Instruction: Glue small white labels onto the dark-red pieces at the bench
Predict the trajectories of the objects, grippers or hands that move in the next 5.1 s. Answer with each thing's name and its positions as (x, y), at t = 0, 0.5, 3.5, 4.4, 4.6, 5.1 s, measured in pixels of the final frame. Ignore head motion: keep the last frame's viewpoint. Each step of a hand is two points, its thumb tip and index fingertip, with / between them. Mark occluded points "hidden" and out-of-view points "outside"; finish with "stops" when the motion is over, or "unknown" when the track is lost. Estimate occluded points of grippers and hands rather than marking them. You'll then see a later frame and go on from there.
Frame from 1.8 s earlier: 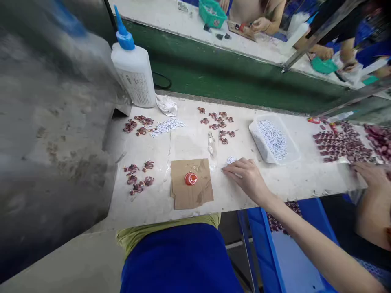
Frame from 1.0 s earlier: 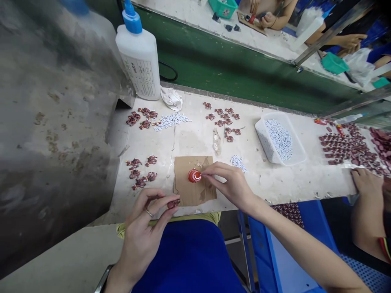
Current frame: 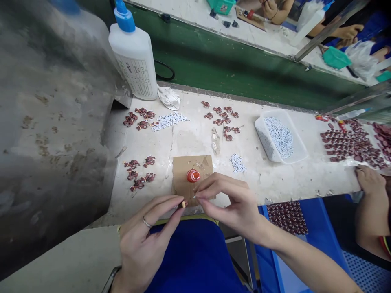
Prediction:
small dark-red piece: (182, 204) (184, 204) (214, 102) stops
small dark-red piece: hidden hidden (138, 219) (174, 199) (176, 196) (187, 200)
tiny white label: (195, 196) (189, 201) hidden hidden hidden hidden
tiny white label: hidden hidden (217, 168) (198, 175) (200, 174) (192, 197)
left hand: (178, 210)/(183, 202) (181, 210)/(186, 203) (137, 223)/(133, 214) (173, 205)/(173, 198) (176, 201)/(176, 194) (184, 204)/(186, 199)
right hand: (200, 201)/(199, 203) (196, 209)/(191, 208) (221, 170)/(218, 170) (204, 176)/(200, 178) (205, 176)/(201, 178) (199, 202)/(195, 201)

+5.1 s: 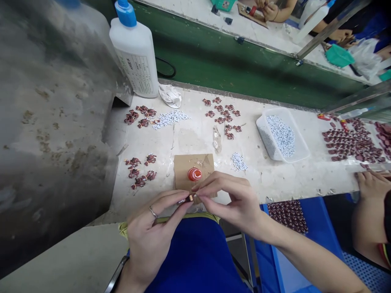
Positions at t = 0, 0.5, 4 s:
small dark-red piece: (189, 198) (191, 196) (225, 99)
left hand: (186, 202)/(188, 197) (188, 200)/(192, 194) (174, 221)/(178, 216)

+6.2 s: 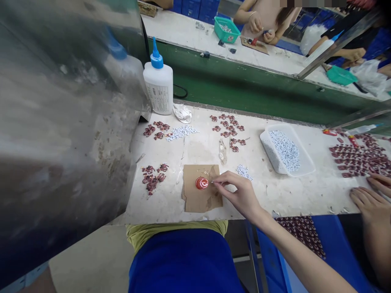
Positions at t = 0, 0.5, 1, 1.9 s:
tiny white label: (211, 182) (207, 183) (209, 182) (215, 202)
right hand: (218, 184)/(214, 184) (214, 184)/(208, 186) (217, 184)/(212, 185) (220, 206)/(216, 205)

